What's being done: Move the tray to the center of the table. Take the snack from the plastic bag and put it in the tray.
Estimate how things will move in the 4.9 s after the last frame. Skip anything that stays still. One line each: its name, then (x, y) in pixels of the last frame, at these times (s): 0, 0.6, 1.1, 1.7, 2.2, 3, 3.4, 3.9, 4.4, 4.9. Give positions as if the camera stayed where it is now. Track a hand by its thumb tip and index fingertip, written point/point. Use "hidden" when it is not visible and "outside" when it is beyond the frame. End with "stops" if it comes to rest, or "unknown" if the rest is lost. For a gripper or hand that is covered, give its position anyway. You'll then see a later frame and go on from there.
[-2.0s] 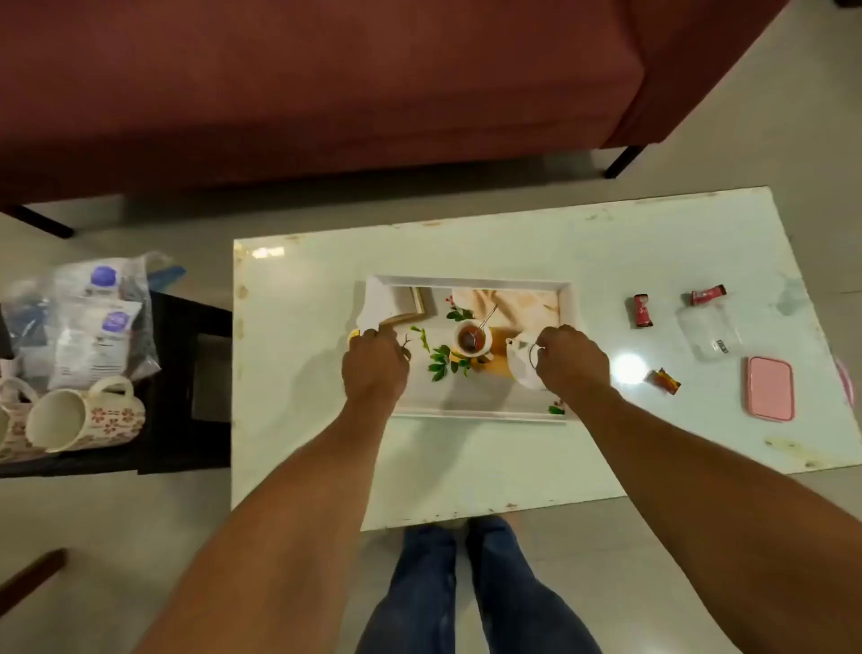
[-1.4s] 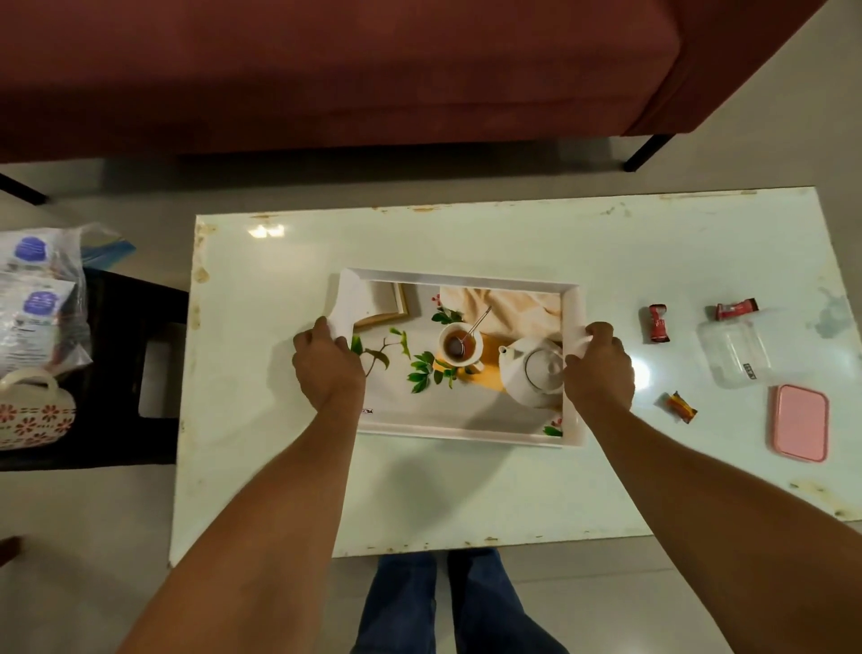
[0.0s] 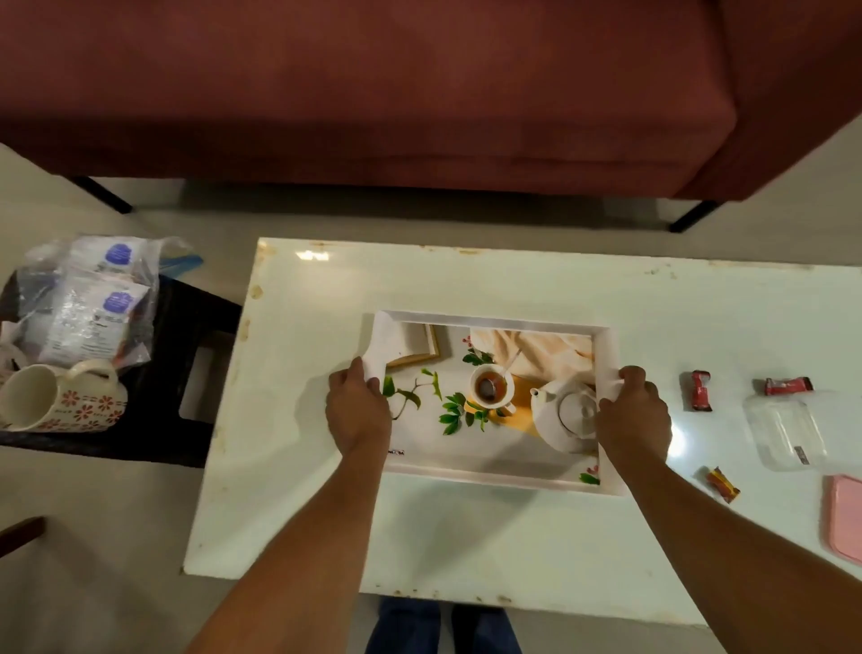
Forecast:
clear zip bag with blue seal: (92, 299) (92, 299) (92, 299) (88, 287) outside hidden hidden hidden hidden hidden
left hand: (370, 381)/(353, 362) (62, 231)/(37, 212) (63, 310)/(40, 268) (90, 295)/(66, 264) outside unknown
right hand: (598, 406)/(621, 384) (246, 239)/(257, 223) (121, 267)/(172, 250) (121, 264)/(134, 260) outside unknown

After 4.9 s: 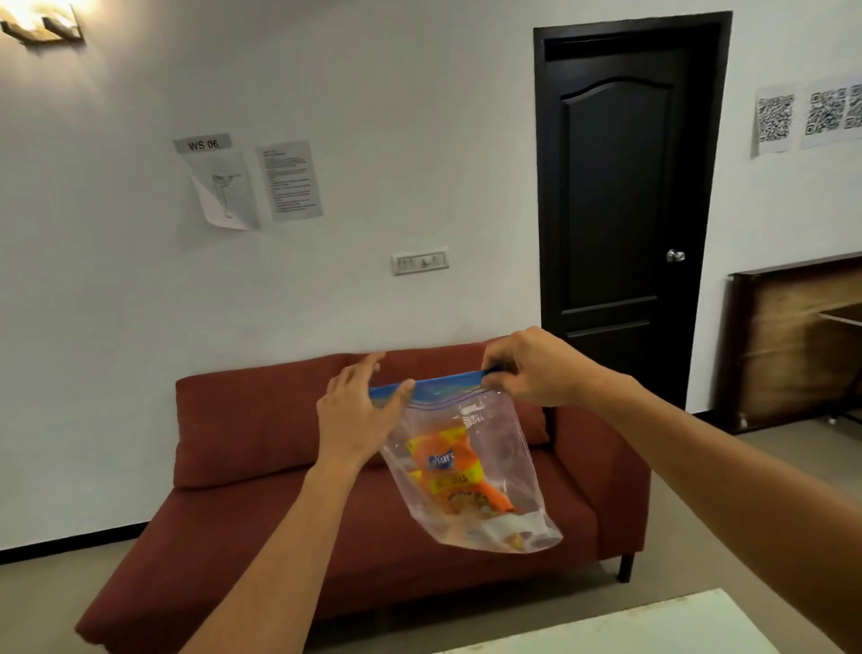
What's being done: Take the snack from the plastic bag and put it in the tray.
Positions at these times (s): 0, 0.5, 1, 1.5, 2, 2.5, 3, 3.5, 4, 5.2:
clear zip bag with blue seal: (465, 461) (465, 527) (477, 521) (460, 535) (440, 573) (404, 601) (381, 611) (371, 617) (387, 640) (455, 615)
orange Kurkure snack packet: (455, 472) (489, 539) hidden hidden hidden hidden (386, 571) (478, 525) outside outside
left hand: (406, 383)/(382, 358) (481, 411)/(459, 440) (448, 412)/(443, 444) (411, 449)/(406, 462) (414, 468)/(410, 495) (377, 494)/(368, 529) (337, 522)/(335, 551) (314, 565)/(317, 589) (328, 604)/(338, 634) (399, 580)/(405, 613)
right hand: (484, 381)/(482, 382) (504, 409)/(486, 411) (449, 423)/(467, 410) (514, 445)/(503, 441) (453, 487)/(457, 490) (399, 566)/(395, 559) (384, 540)/(382, 538) (478, 484)/(480, 491) outside (444, 633)/(442, 615)

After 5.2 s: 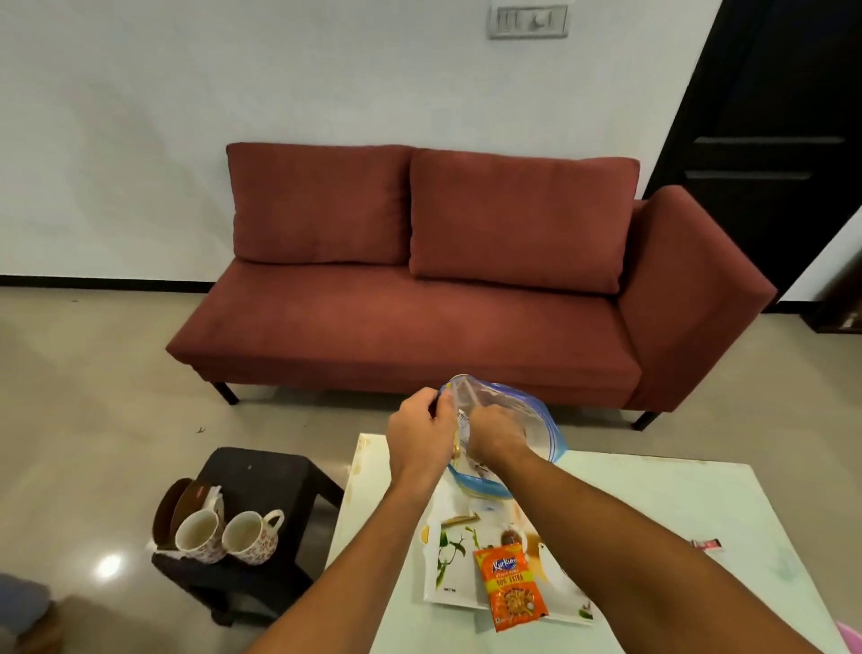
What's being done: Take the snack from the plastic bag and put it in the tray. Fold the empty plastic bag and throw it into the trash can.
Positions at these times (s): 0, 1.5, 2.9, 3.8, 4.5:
clear zip bag with blue seal: (501, 438) (443, 490) (417, 496) (415, 516) (515, 342)
orange Kurkure snack packet: hidden (431, 509) (486, 428) (483, 548) hidden
left hand: (444, 390)/(446, 421) (396, 447)/(399, 463) (368, 443)/(367, 460) (393, 453)/(393, 469) (338, 170)/(440, 233)
right hand: (477, 441)/(476, 425) (523, 513)/(520, 499) (501, 410)/(503, 418) (502, 531)/(502, 531) (596, 307)/(578, 299)

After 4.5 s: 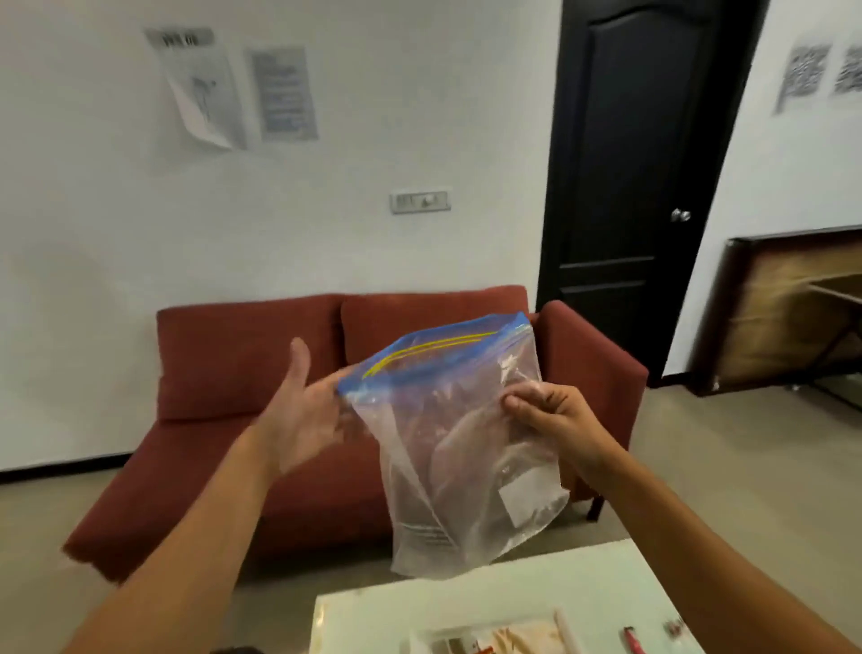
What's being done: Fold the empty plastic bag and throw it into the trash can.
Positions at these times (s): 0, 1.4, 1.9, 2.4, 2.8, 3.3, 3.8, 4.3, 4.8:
clear zip bag with blue seal: (458, 445) (515, 367) (504, 365) (516, 380) (495, 397) (488, 376) (491, 365) (515, 390) (499, 376)
left hand: (308, 339)/(386, 370) (442, 345)/(454, 339) (392, 341)/(416, 347) (409, 369)/(415, 316) (504, 372)/(495, 359) (486, 347)/(480, 339) (466, 349)/(472, 343) (441, 370)/(473, 359) (484, 347)/(463, 335)
right hand: (508, 407)/(496, 404) (574, 337)/(561, 331) (576, 324)/(568, 289) (557, 295)/(549, 285) (538, 285)/(532, 232) (517, 362)/(505, 355) (520, 358)/(506, 353) (536, 361)/(529, 355) (537, 360)/(531, 358)

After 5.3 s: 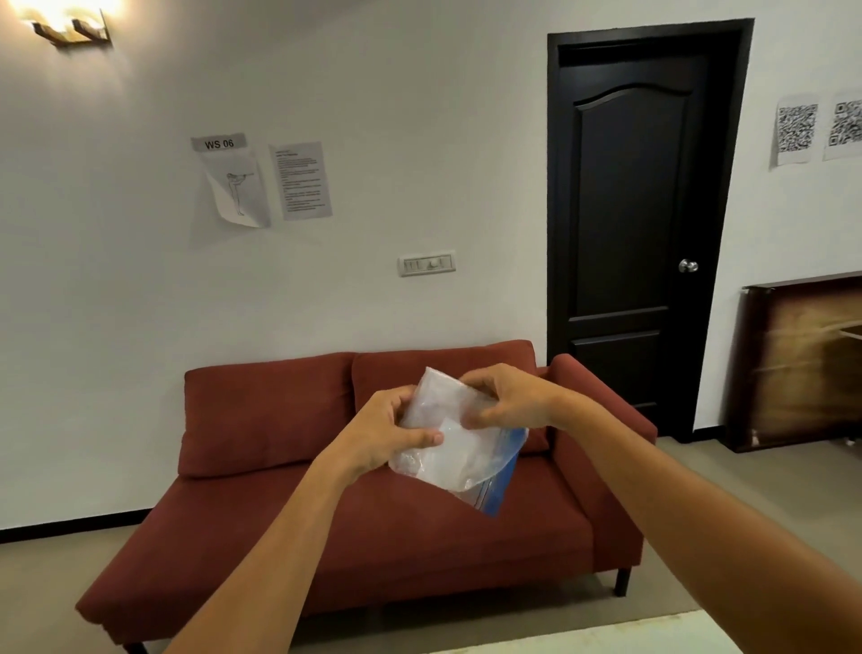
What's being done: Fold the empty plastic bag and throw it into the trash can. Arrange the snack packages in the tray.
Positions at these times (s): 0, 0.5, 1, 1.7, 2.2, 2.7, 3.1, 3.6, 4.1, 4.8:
clear zip bag with blue seal: (458, 440) (453, 412) (463, 454) (549, 454) (766, 530) outside outside outside hidden hidden
left hand: (446, 438)/(446, 400) (455, 423)/(438, 395) (438, 438)/(448, 421) (540, 466)/(530, 442) (751, 535)/(737, 521) outside outside outside outside outside
right hand: (461, 422)/(446, 398) (466, 401)/(460, 385) (489, 426)/(471, 426) (603, 452)/(584, 407) (787, 528)/(786, 515) outside outside outside (565, 644)/outside outside

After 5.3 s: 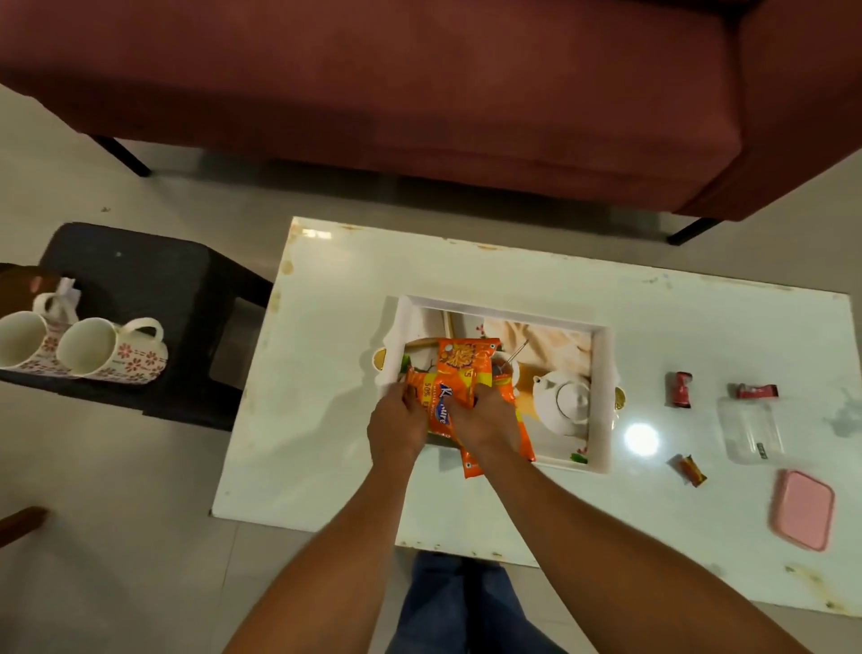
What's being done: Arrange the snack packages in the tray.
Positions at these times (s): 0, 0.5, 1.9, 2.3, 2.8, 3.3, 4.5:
orange Kurkure snack packet: (496, 452) (496, 452) (496, 452) (496, 452) (496, 452) (496, 452) (576, 380)
orange Kurkure snack packet: (466, 364) (466, 364) (479, 374) (505, 363) (604, 423) (597, 421) (610, 436)
orange Kurkure snack packet: (439, 402) (581, 346) (616, 352) stops
left hand: (408, 392)/(412, 389) (548, 358)/(545, 318) (452, 379)/(434, 369) (461, 361)/(444, 356) (600, 422)/(576, 391) (596, 429)/(578, 400) (551, 392)/(546, 366)
right hand: (449, 391)/(462, 397) (604, 343)/(604, 347) (493, 406)/(503, 418) (516, 370)/(519, 369) (629, 424)/(632, 414) (626, 421)/(641, 420) (592, 368)/(592, 361)

